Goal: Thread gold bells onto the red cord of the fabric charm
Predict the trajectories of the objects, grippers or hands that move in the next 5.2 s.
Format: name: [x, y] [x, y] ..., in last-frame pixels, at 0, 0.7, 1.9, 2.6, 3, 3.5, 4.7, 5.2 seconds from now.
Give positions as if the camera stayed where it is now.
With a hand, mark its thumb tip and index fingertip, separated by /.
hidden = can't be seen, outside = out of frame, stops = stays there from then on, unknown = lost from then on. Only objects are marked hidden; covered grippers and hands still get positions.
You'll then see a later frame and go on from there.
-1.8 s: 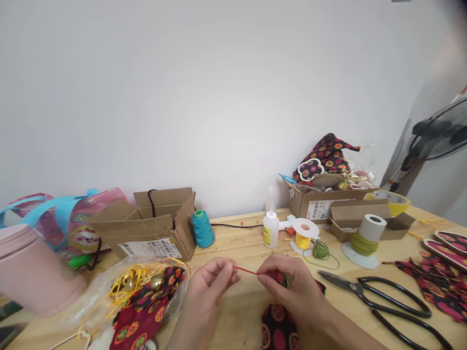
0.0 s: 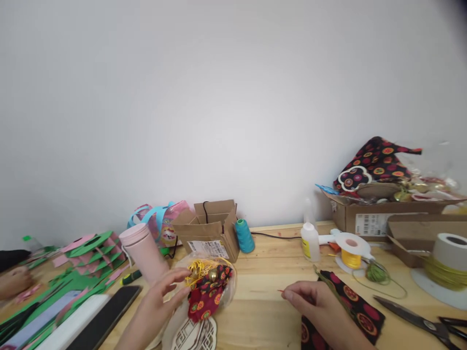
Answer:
large gold bell: [213, 275] [230, 262] [278, 277] [279, 278] [282, 280] [280, 277] [282, 280] [284, 281]
left hand: [192, 283]/[194, 270] [231, 259]/[229, 256] [277, 270]/[280, 263] [279, 270]/[280, 262] [284, 274]/[282, 265] [280, 272]/[278, 265] [285, 279]/[279, 265] [291, 290]/[286, 269]
right hand: [282, 290]/[283, 305] [287, 287]/[280, 297] [295, 282]/[292, 290] [294, 286]/[289, 282] [296, 285]/[290, 288] [295, 282]/[290, 287] [295, 285]/[290, 292] [290, 293]/[278, 278]

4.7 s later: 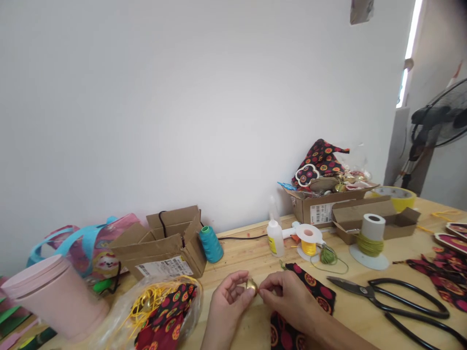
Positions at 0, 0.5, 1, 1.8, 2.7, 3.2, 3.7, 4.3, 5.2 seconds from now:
patterned fabric charm with red cord: [284, 333] [283, 334] [284, 334] [285, 340] [273, 337] [272, 335] [271, 332] [260, 330] [261, 327]
large gold bell: [250, 288] [252, 289] [256, 289] [257, 302] [250, 313] [252, 309] [250, 306] [245, 314] [247, 311]
left hand: [252, 287]/[247, 273] [259, 298]/[254, 276] [256, 299]/[259, 290] [257, 314]/[261, 317] [228, 286]/[225, 295] [249, 296]/[244, 303] [243, 289]/[247, 290] [227, 285]/[231, 287] [158, 295]/[163, 305]
right hand: [263, 290]/[258, 299] [257, 301]/[245, 289] [257, 296]/[252, 294] [259, 312]/[264, 312] [265, 281]/[258, 277] [254, 299]/[246, 305] [254, 303]/[252, 300] [250, 301]/[256, 306] [252, 300]/[257, 306]

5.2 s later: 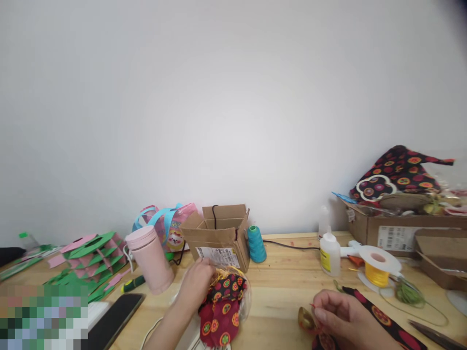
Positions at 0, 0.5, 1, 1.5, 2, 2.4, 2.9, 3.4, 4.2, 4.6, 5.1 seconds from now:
patterned fabric charm with red cord: [325, 341] [333, 345] outside outside [341, 345] [338, 342] [341, 346] stops
large gold bell: [306, 319] [310, 319] [313, 324] [314, 319] [317, 315] hidden hidden hidden hidden hidden hidden
small gold bead: hidden hidden [216, 269] [251, 264] [301, 289] [305, 298] [314, 301] [310, 300] [309, 298] [308, 299] [313, 302]
left hand: [214, 274]/[217, 285] [215, 272]/[219, 275] [215, 271]/[214, 276] [245, 267]/[248, 258] [294, 295]/[297, 285] [300, 304]/[301, 292] [310, 305]/[308, 293] [304, 303]/[305, 291] [303, 304]/[304, 295] [302, 302]/[304, 295] [314, 304]/[308, 292]
right hand: [313, 310]/[315, 318] [314, 314]/[316, 320] [314, 317]/[315, 322] [317, 309]/[316, 314] [316, 292]/[320, 301] [319, 298]/[323, 304] [321, 298]/[321, 305] [318, 305]/[320, 310] stops

